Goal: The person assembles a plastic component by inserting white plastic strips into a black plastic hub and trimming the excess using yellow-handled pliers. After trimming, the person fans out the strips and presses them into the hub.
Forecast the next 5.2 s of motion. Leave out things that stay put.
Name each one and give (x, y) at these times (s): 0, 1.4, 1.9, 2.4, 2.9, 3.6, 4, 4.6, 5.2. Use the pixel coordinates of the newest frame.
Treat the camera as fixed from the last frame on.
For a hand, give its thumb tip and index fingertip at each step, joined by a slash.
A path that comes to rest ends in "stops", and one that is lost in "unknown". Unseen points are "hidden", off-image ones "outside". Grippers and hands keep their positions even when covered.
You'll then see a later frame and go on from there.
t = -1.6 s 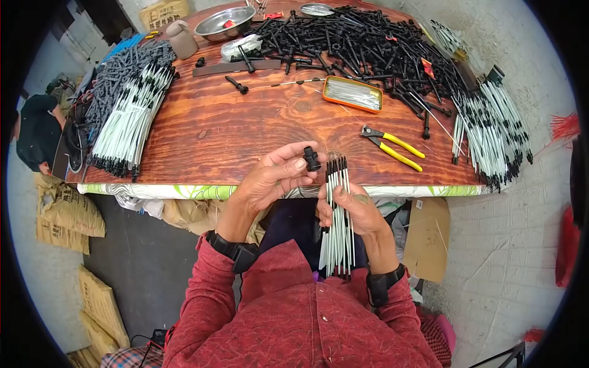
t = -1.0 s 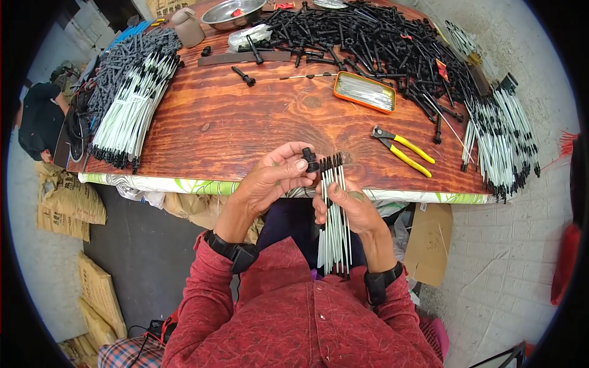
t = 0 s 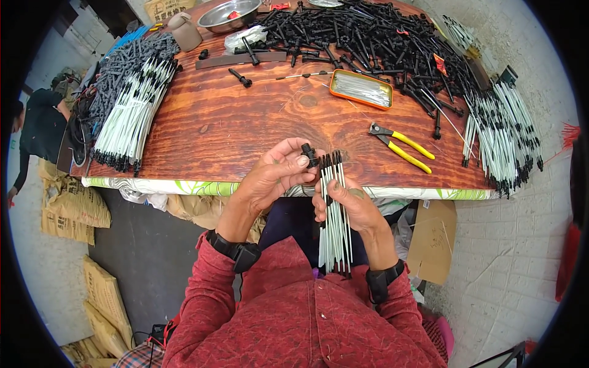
black plastic hub: (310, 155) (312, 156) (313, 157) (313, 158) (308, 159) (268, 148) (249, 161) (260, 173) (257, 166)
bundle of black-tipped white strips: (334, 214) (333, 215) (332, 215) (332, 216) (331, 217) (300, 210) (277, 217) stops
left hand: (303, 160)/(309, 143) (304, 159)/(313, 148) (305, 161)/(312, 150) (303, 164)/(312, 149) (297, 165)/(306, 148) (265, 168)/(268, 134) (250, 179)/(250, 147) (259, 189)/(260, 158) (258, 181)/(260, 153)
right hand: (333, 180)/(315, 189) (333, 181)/(315, 190) (332, 181)/(315, 191) (329, 183)/(311, 188) (326, 184)/(307, 185) (282, 173)/(275, 175) (262, 182)/(258, 182) (272, 193)/(268, 190) (270, 186)/(265, 185)

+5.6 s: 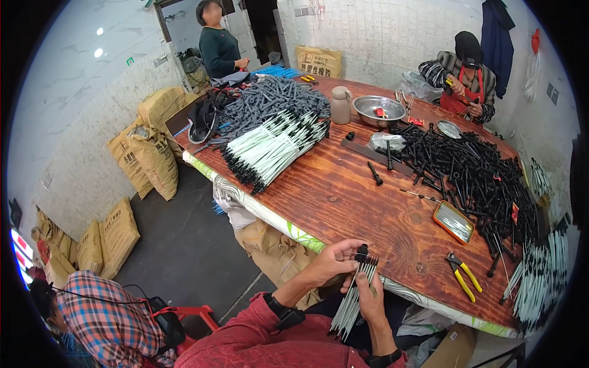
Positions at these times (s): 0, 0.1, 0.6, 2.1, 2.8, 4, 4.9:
black plastic hub: (362, 253) (363, 254) (362, 256) (353, 254) (352, 255) (359, 241) (354, 248)
bundle of black-tipped white strips: (352, 298) (353, 299) (353, 302) (355, 296) (353, 296) (359, 285) (355, 289)
left hand: (357, 264)/(367, 246) (358, 264)/(367, 245) (358, 268)/(367, 248) (347, 266)/(356, 244) (344, 255)/(356, 243) (357, 253)/(360, 240) (352, 258)/(360, 241)

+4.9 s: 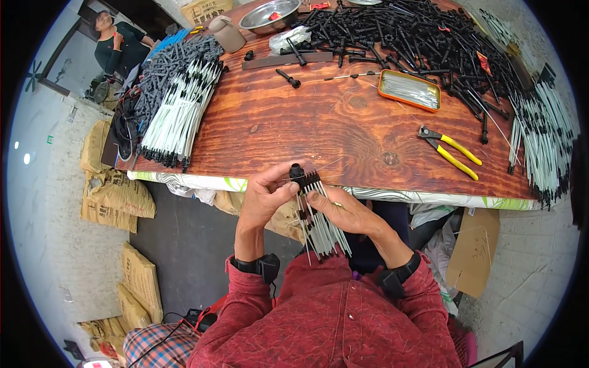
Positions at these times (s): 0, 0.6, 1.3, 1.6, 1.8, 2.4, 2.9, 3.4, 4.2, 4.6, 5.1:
black plastic hub: (296, 173) (294, 179) (291, 178) (292, 179) (294, 180) (290, 196) (296, 190) (296, 192) (313, 204) (310, 201) (313, 195)
bundle of black-tipped white strips: (321, 218) (319, 222) (316, 222) (315, 223) (316, 223) (314, 226) (318, 228) (318, 224) (320, 236) stops
left hand: (299, 185)/(300, 161) (296, 192)/(298, 166) (295, 191)/(296, 168) (293, 192)/(298, 167) (292, 192)/(299, 169) (291, 210)/(301, 182) (294, 207)/(302, 181) (289, 210)/(300, 180) (306, 222)/(322, 194) (302, 212)/(314, 169) (301, 204)/(308, 159)
right hand: (312, 194)/(306, 204) (306, 199)/(307, 209) (306, 202)/(306, 194) (306, 203)/(304, 198) (306, 203)/(307, 199) (303, 212)/(307, 204) (313, 209)/(309, 212) (310, 206)/(313, 207) (324, 220)/(326, 223) (320, 220)/(327, 221) (321, 215)/(328, 217)

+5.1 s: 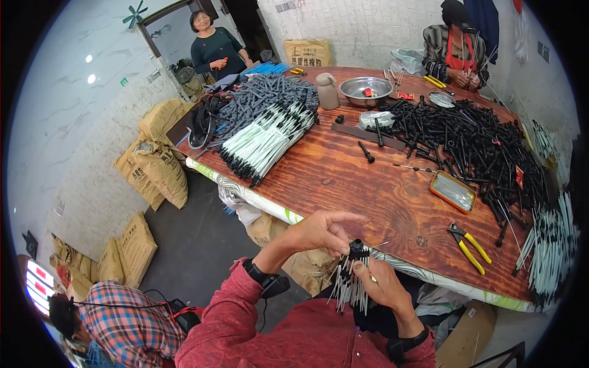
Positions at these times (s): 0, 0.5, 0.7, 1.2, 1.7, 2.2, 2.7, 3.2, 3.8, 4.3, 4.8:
black plastic hub: (356, 247) (356, 241) (353, 241) (352, 240) (352, 223) (357, 226) (354, 224) stops
bundle of black-tipped white strips: (350, 280) (349, 277) (347, 278) (346, 277) (350, 265) (354, 268) (353, 266) (349, 264) (348, 267) (353, 270) (348, 266)
left hand: (346, 250)/(363, 220) (348, 247)/(358, 230) (347, 248)/(355, 232) (349, 250)/(358, 234) (349, 233)/(356, 223) (353, 235)/(362, 227) (353, 232)/(361, 225) (353, 232)/(361, 223) (353, 239)/(361, 221) stops
right hand: (357, 264)/(359, 269) (356, 257)/(358, 263) (354, 259)/(356, 261) (353, 259)/(355, 263) (351, 250)/(356, 243) (361, 248)/(355, 250) (360, 245)/(354, 249) (359, 243)/(361, 239) (354, 250)/(358, 248) (359, 257)/(362, 257) (359, 251)/(363, 254)

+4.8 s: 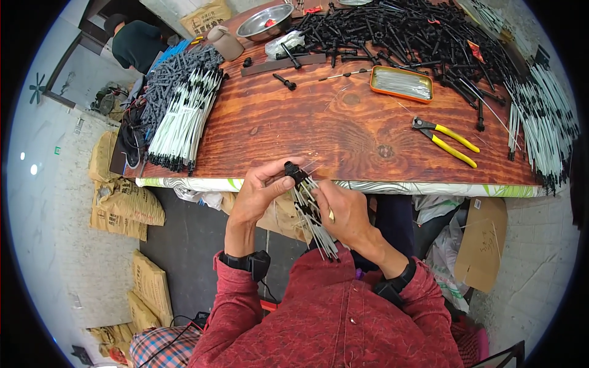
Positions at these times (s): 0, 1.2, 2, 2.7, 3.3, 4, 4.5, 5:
bundle of black-tipped white strips: (312, 214) (300, 207) (300, 205) (309, 212) (313, 218) (308, 211) (306, 217) (305, 219)
left hand: (296, 182)/(299, 159) (289, 178)/(288, 157) (289, 176)/(294, 155) (298, 175)/(303, 153) (305, 184)/(312, 164) (292, 178)/(301, 157) (290, 184)/(300, 165) (292, 190)/(302, 170)
right hand: (316, 192)/(323, 194) (304, 195)/(313, 196) (307, 200)/(312, 195) (313, 192)/(319, 193) (319, 199)/(323, 204) (311, 186)/(321, 192) (308, 195)/(316, 196) (310, 204)/(315, 197)

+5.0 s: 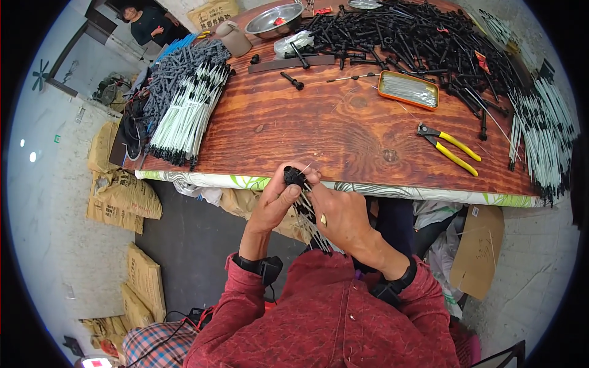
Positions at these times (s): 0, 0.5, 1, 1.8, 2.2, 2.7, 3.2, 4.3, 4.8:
black plastic hub: (293, 176) (283, 179) (275, 181) (277, 189) (280, 186) (281, 186) (282, 181) (287, 182) (282, 185)
bundle of black-tipped white strips: (308, 217) (297, 212) (308, 222) (307, 226) (308, 224) (308, 224) (311, 219) (316, 221) (309, 223)
left hand: (297, 187)/(307, 169) (297, 188)/(300, 174) (285, 192)/(292, 181) (287, 205)/(297, 189) (292, 199)/(299, 185) (292, 199)/(297, 188) (294, 193)/(298, 183) (299, 193)/(304, 184) (293, 198)/(300, 186)
right hand: (314, 203)/(319, 196) (307, 207)/(314, 204) (319, 194)/(321, 188) (306, 206)/(306, 199) (308, 203)/(306, 200) (308, 200)/(309, 195) (327, 189)/(329, 181) (334, 193)/(318, 183) (431, 157)/(436, 145)

